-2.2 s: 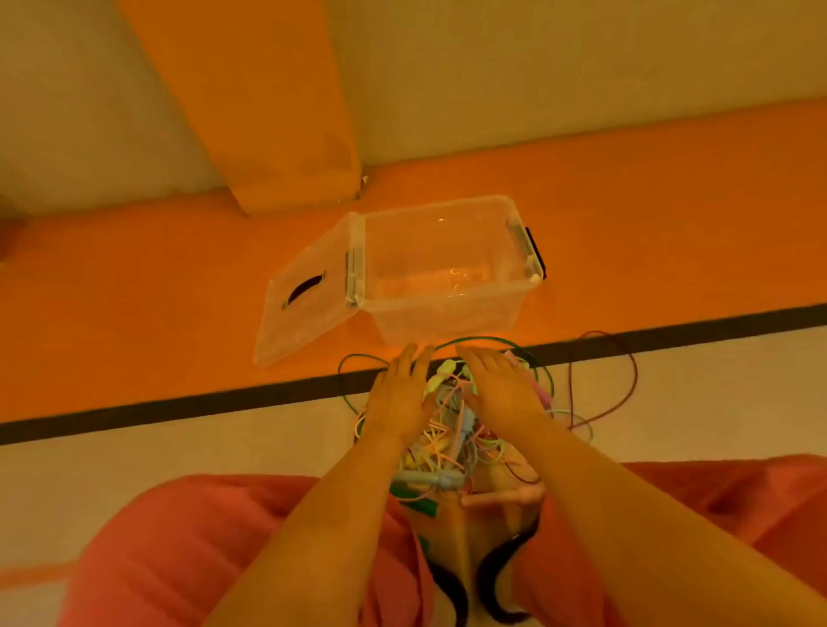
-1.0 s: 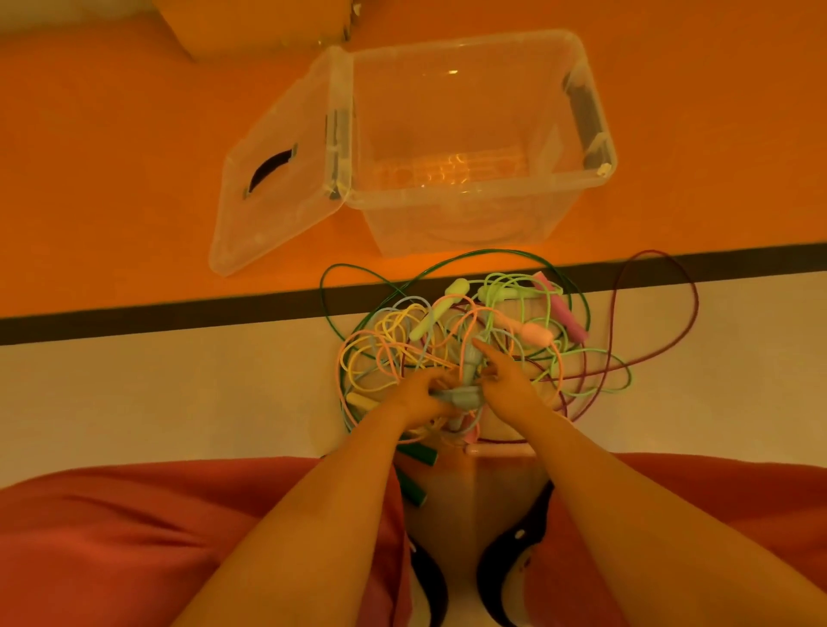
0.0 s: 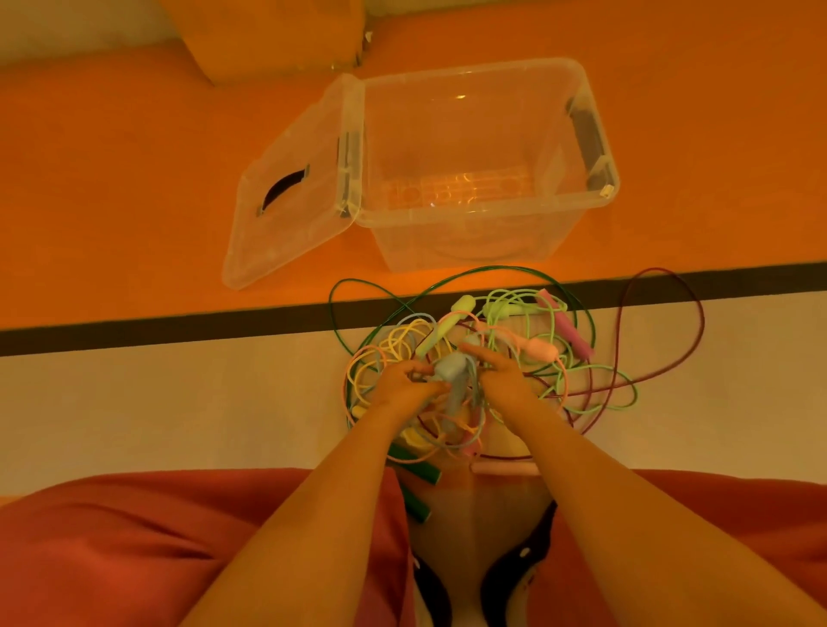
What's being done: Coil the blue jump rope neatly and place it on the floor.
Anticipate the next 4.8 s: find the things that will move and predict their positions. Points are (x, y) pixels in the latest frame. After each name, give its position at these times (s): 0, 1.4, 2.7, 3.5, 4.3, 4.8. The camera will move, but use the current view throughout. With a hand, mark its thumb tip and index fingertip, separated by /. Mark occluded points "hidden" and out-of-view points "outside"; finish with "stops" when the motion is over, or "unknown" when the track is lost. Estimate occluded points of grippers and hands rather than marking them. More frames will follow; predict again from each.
light blue jump rope: (456, 381) (450, 323) hidden (485, 148) (466, 120) (498, 110)
left hand: (449, 388)/(438, 372) (458, 316)/(464, 309) unknown
right hand: (481, 376)/(461, 349) (458, 321)/(459, 292) unknown

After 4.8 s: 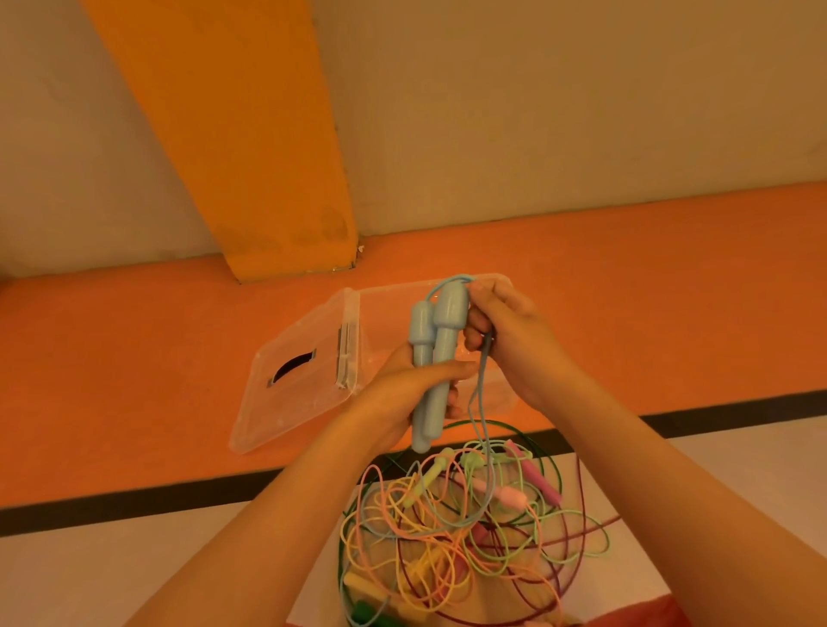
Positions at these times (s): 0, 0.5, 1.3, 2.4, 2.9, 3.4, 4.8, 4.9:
light blue jump rope: (437, 357) (366, 316) (371, 314) (416, 325) (358, 297) (396, 314) (477, 326) (474, 326)
left hand: (475, 366)/(462, 353) (393, 334)/(395, 315) (407, 304)/(406, 308) (449, 347)/(441, 351) (399, 309)/(391, 302) (441, 334)/(437, 322) (506, 349)/(511, 343) (504, 343)/(508, 344)
right hand: (467, 286)/(477, 312) (461, 349)/(462, 374) (423, 363)/(412, 332) (517, 229)/(503, 235) (445, 326)/(441, 348) (476, 300)/(484, 315) (469, 279)/(451, 287) (467, 280)/(446, 289)

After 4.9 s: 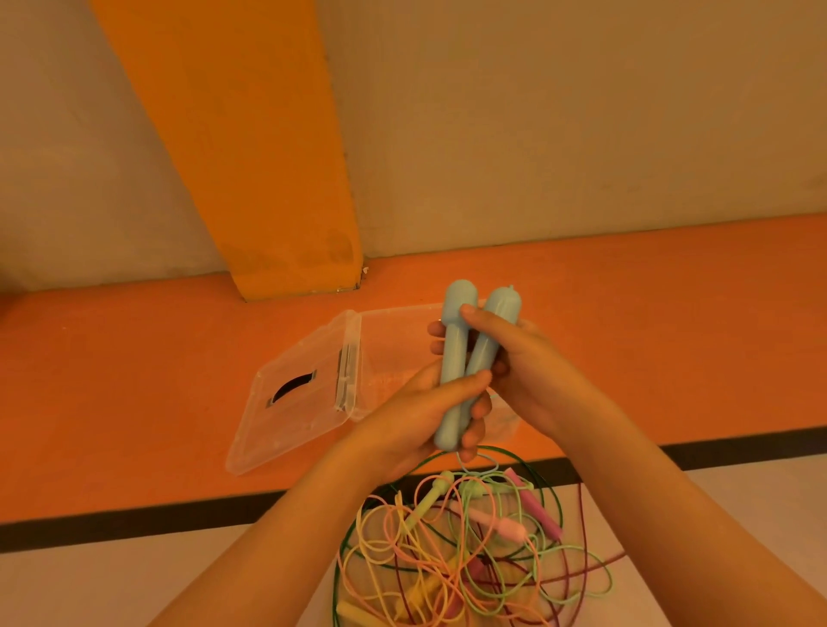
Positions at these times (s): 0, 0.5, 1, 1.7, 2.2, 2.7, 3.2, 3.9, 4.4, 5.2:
light blue jump rope: (468, 357) (463, 349) (456, 334) (343, 282) (326, 288) (401, 349) (449, 383) (445, 380) (410, 313) (367, 303)
left hand: (496, 376)/(501, 376) (485, 365)/(498, 368) (468, 354)/(490, 356) (375, 289)/(370, 291) (355, 293)/(354, 290) (410, 371)/(416, 340) (476, 419)/(471, 398) (440, 421)/(465, 409) (419, 335)/(425, 312) (377, 305)/(382, 314)
right hand: (461, 311)/(441, 319) (519, 268)/(515, 274) (496, 279)/(462, 307) (428, 363)/(417, 409) (409, 384)/(420, 427) (456, 326)/(462, 343) (461, 329)/(464, 339) (474, 348)/(475, 357) (472, 335)/(463, 349) (481, 352)/(465, 363)

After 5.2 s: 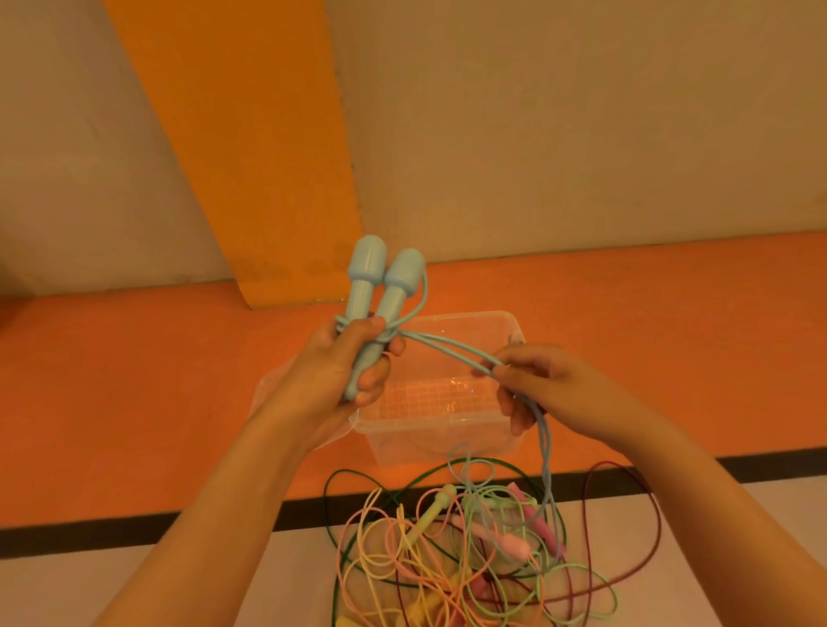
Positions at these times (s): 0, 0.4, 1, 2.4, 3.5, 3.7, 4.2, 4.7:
light blue jump rope: (376, 315) (419, 330) (372, 322) (479, 447) (453, 361) (438, 343) (428, 336) (435, 338)
left hand: (385, 319)/(390, 327) (427, 344)/(433, 348) (387, 327)/(383, 327) (475, 485)/(492, 450) (463, 379)/(472, 343) (453, 354)/(448, 336) (441, 339)/(443, 359) (445, 344)/(448, 360)
right hand: (488, 366)/(472, 377) (456, 360)/(438, 370) (463, 372)/(468, 384) (506, 382)/(495, 388) (503, 367)/(502, 377) (488, 385)/(477, 385) (453, 399)/(451, 378) (462, 359)/(451, 367)

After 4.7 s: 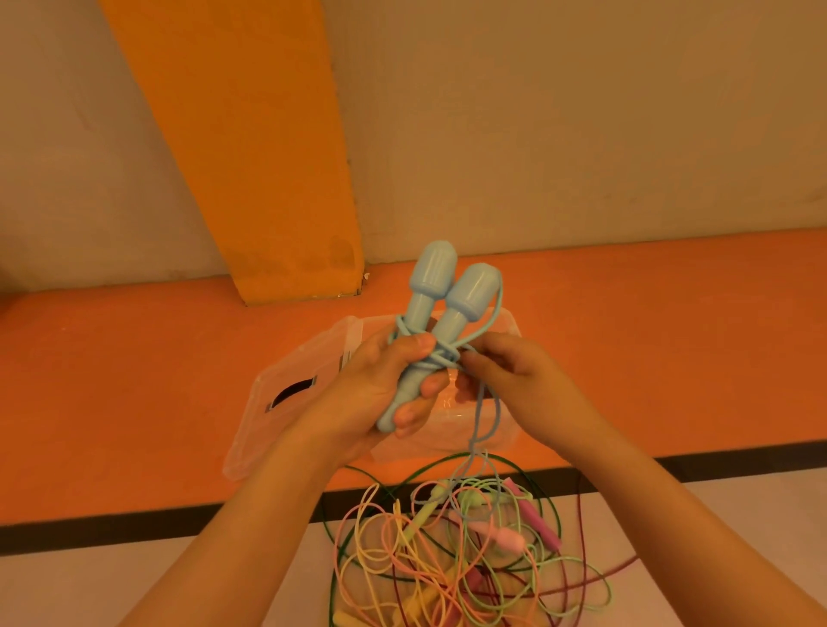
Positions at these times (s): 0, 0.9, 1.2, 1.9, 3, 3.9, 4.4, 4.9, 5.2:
light blue jump rope: (433, 334) (418, 329) (481, 429) (447, 398) (441, 435) (412, 366) (403, 361) (389, 350) (414, 384)
left hand: (442, 339)/(446, 355) (439, 350)/(418, 348) (495, 469)/(501, 433) (465, 428)/(458, 420) (450, 466)/(454, 438) (430, 365)/(415, 384) (401, 328)/(418, 361) (385, 322)/(399, 348) (426, 363)/(425, 379)
right hand: (459, 354)/(448, 362) (534, 342)/(506, 328) (478, 396)/(462, 385) (515, 372)/(520, 395) (448, 441)/(442, 424) (449, 372)/(441, 381) (437, 391)/(441, 404) (451, 386)/(445, 378) (451, 409)/(453, 410)

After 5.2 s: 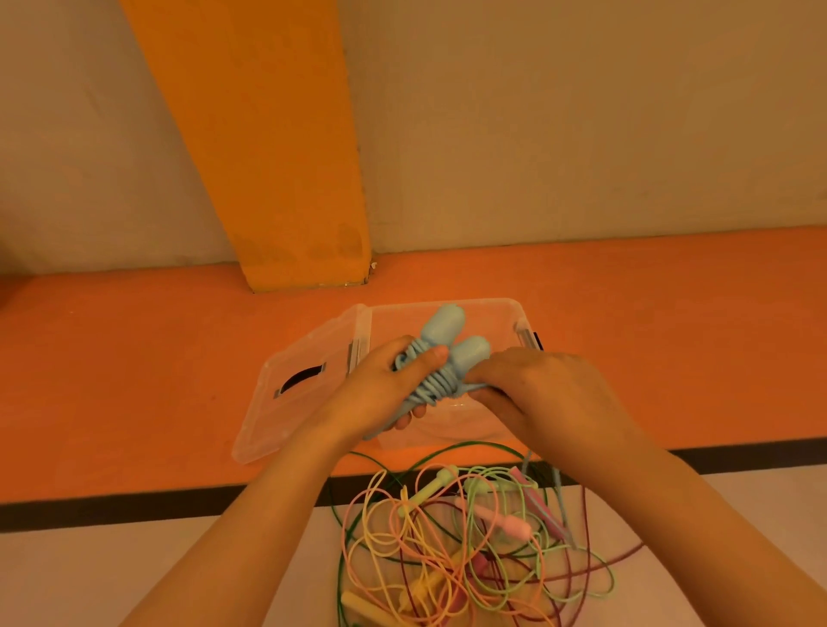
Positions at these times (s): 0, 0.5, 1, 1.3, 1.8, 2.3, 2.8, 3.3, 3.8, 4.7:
light blue jump rope: (433, 368) (443, 420) (473, 449) (484, 449) (479, 399) (483, 351) (410, 296) (449, 372) (479, 454) (485, 433)
left hand: (445, 348)/(443, 365) (450, 353)/(454, 411) (481, 482)/(479, 441) (492, 465)/(497, 436) (481, 449)/(487, 383) (471, 370)/(487, 319) (408, 293)/(407, 293) (444, 352)/(426, 372) (475, 368)/(458, 422) (479, 410)/(469, 407)
right hand: (472, 393)/(472, 395) (450, 432)/(454, 418) (454, 458)/(485, 430) (472, 444)/(494, 426) (510, 371)/(498, 374) (504, 352)/(514, 383) (465, 367)/(463, 358) (457, 413)/(469, 399) (454, 464)/(465, 431) (499, 403)/(477, 388)

